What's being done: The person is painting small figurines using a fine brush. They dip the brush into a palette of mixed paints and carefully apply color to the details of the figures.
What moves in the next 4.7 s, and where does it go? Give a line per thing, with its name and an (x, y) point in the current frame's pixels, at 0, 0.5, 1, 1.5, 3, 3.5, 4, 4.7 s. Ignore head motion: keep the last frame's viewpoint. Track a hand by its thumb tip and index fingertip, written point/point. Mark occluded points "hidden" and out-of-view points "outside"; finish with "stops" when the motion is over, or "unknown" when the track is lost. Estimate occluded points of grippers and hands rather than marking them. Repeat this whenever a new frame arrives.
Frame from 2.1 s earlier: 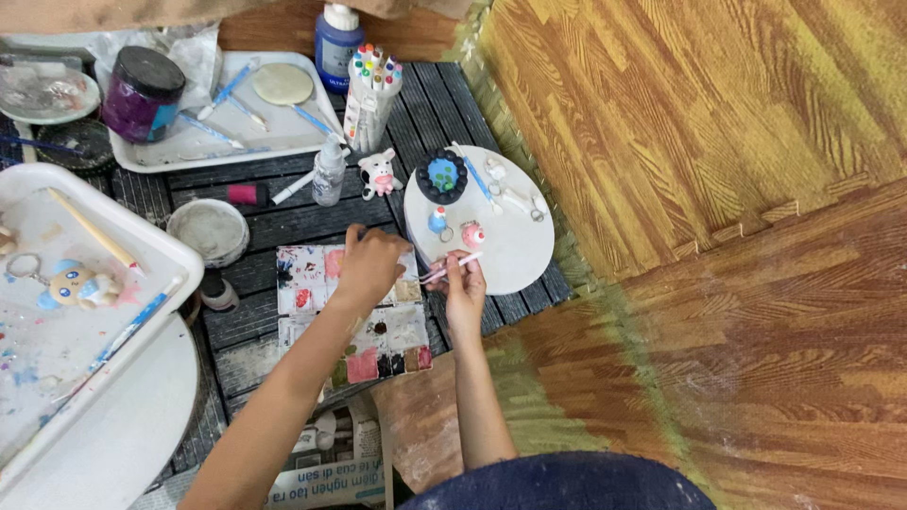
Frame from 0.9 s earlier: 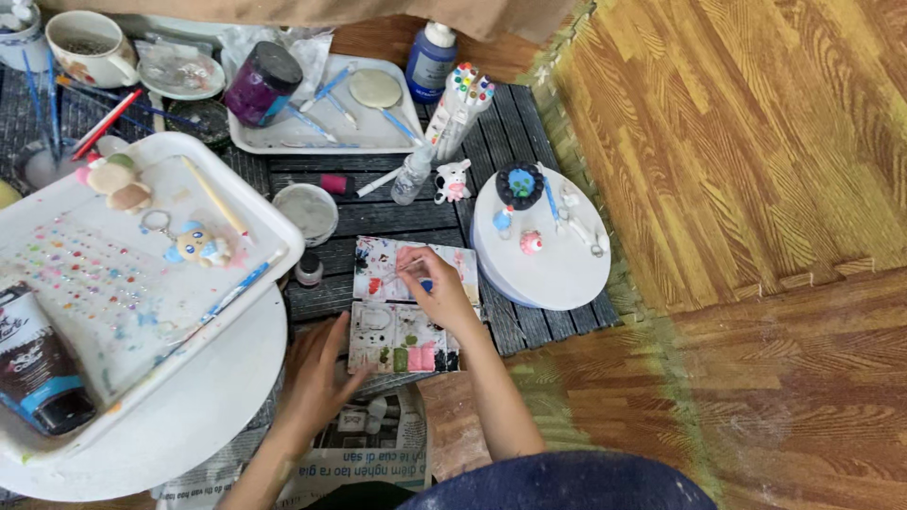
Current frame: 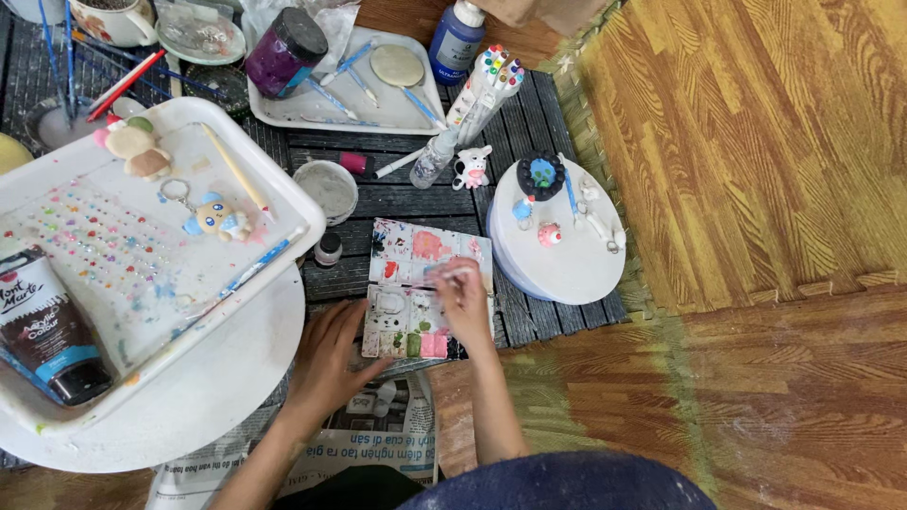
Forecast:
fine white-handled paintbrush: (451, 272) (404, 249) (400, 246) (378, 249) (397, 238) (361, 252) (361, 248) (380, 244)
right hand: (438, 275)/(442, 270) (400, 255)/(407, 235) (395, 252)/(404, 234) (377, 257)/(377, 235) (388, 253)/(395, 231) (380, 265)/(374, 255) (387, 273)/(380, 251) (377, 269)/(383, 256)

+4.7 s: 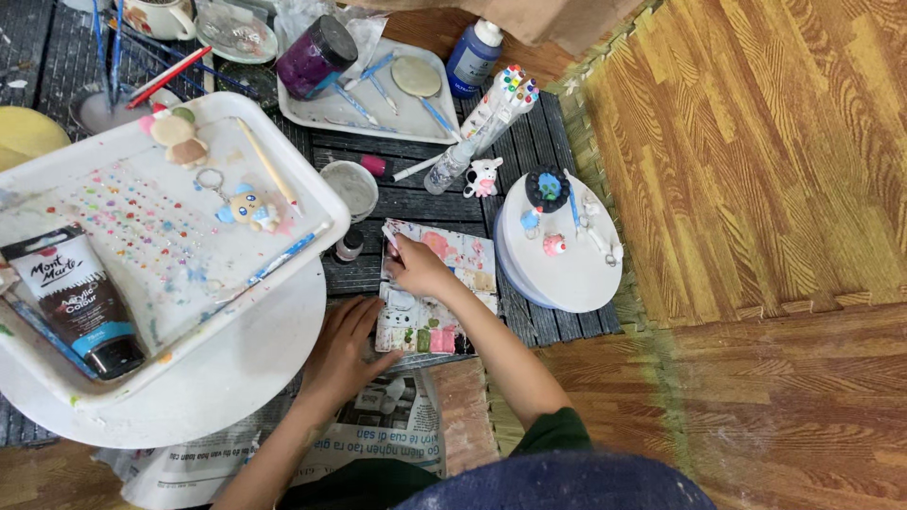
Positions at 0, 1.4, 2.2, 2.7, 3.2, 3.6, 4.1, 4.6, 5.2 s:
fine white-handled paintbrush: (393, 242) (483, 207) (457, 243) (420, 263) (400, 275) (398, 265) (394, 266) (393, 276) (409, 276)
white folding paint palette: (438, 288) (438, 288) (438, 294) (442, 306) stops
right hand: (388, 266)/(395, 254) (470, 231)/(479, 209) (451, 245)/(451, 235) (404, 266)/(417, 260) (396, 291)/(401, 282) (400, 287)/(401, 281) (396, 284)/(405, 277) (399, 286)/(403, 274) (399, 288)/(404, 283)

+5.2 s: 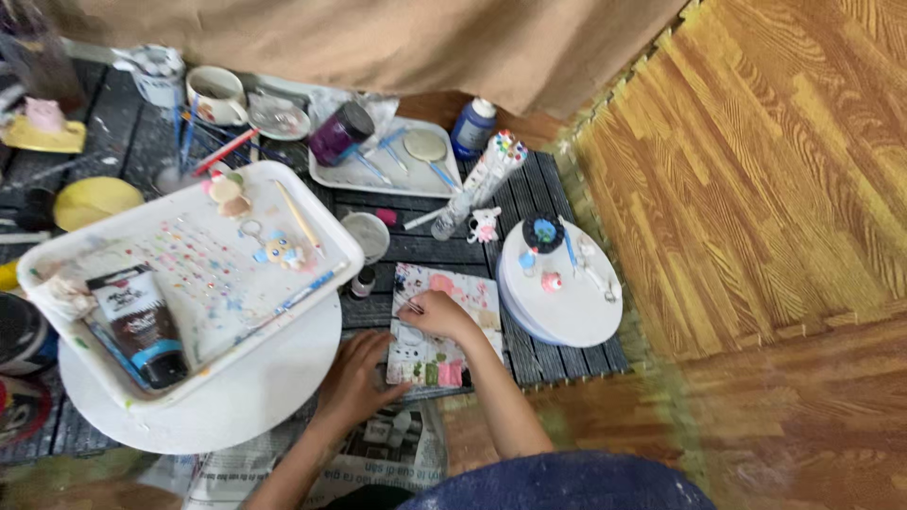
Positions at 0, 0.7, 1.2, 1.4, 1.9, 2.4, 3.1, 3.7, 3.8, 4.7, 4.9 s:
fine white-handled paintbrush: (411, 307) (430, 280) (427, 291) (431, 292) (419, 274) (424, 278) (414, 273) (415, 271) (412, 269) (419, 272) (424, 274)
right hand: (402, 318)/(407, 314) (434, 288)/(425, 287) (413, 300)/(422, 292) (413, 297)/(426, 292) (407, 282)/(412, 285) (412, 280)/(416, 283) (404, 282)/(407, 276) (401, 282)/(404, 284) (398, 281)/(401, 284) (404, 281)/(408, 285) (409, 283)/(411, 274)

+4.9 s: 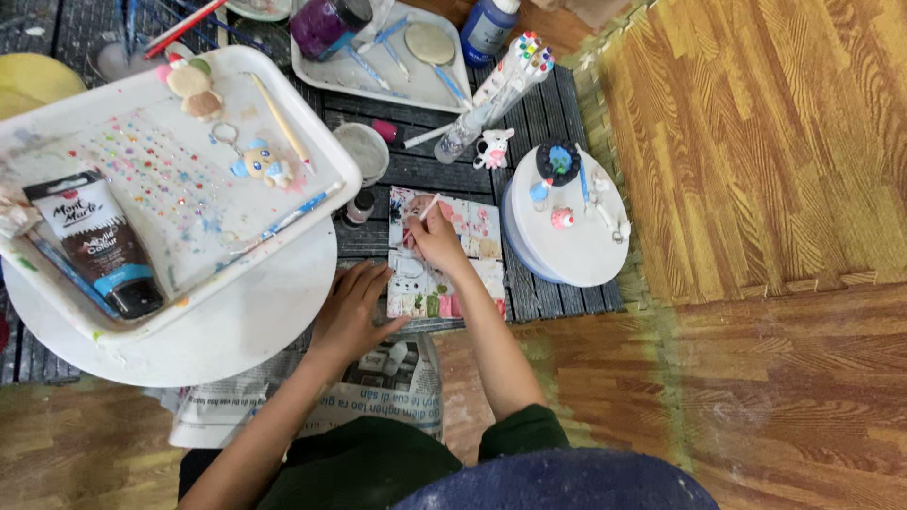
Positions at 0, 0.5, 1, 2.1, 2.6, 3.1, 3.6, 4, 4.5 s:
fine white-handled paintbrush: (427, 211) (435, 207) (469, 244) (537, 298) (529, 291) (530, 309) (515, 280) (507, 274) (494, 264)
white folding paint palette: (446, 255) (445, 253) (442, 260) (442, 260) (439, 259) (434, 253) (428, 231) stops
left hand: (405, 319)/(386, 270) (407, 319)/(385, 267) (434, 268)/(437, 257) (494, 205)/(498, 196) (409, 272)/(407, 244) (392, 296)/(381, 266) (404, 307)/(382, 249) (377, 293)/(367, 256) (379, 295)/(374, 261)
right hand: (410, 219)/(412, 210) (422, 206)/(422, 201) (458, 241)/(458, 233) (526, 286)/(528, 286) (519, 278)/(523, 277) (525, 302)/(527, 295) (507, 273)/(509, 264) (504, 270)/(504, 257) (476, 259)/(475, 258)

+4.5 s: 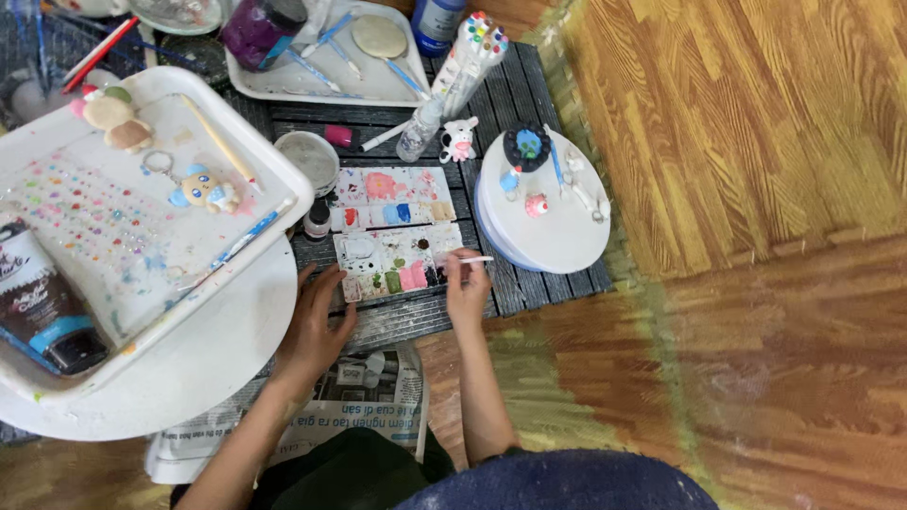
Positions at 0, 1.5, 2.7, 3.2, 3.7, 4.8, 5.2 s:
fine white-handled paintbrush: (471, 261) (441, 270) (441, 271) (441, 271) (430, 269) (445, 271) (444, 273)
right hand: (452, 258)/(451, 257) (428, 264)/(425, 261) stops

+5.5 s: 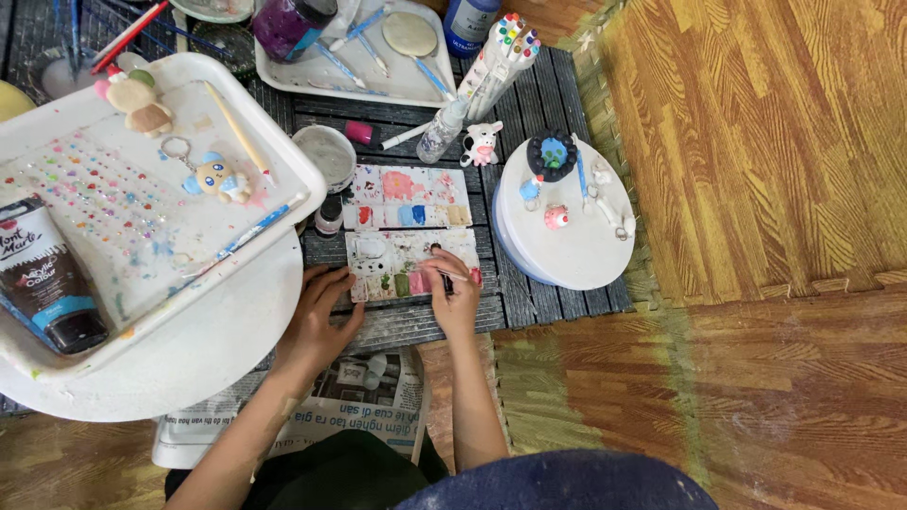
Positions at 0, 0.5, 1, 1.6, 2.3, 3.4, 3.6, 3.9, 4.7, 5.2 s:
fine white-handled paintbrush: (448, 273) (452, 270) (455, 266) (432, 269) (429, 264) (422, 261) (474, 219) (476, 169) (458, 259) (446, 281)
right hand: (431, 268)/(427, 265) (435, 268)/(432, 267) (440, 263)/(437, 261) (420, 279)/(428, 262) (418, 268)/(425, 252) (414, 271)/(420, 259) (460, 235)/(471, 229) (469, 184)/(475, 157) (436, 263)/(435, 260) (426, 277)/(426, 274)

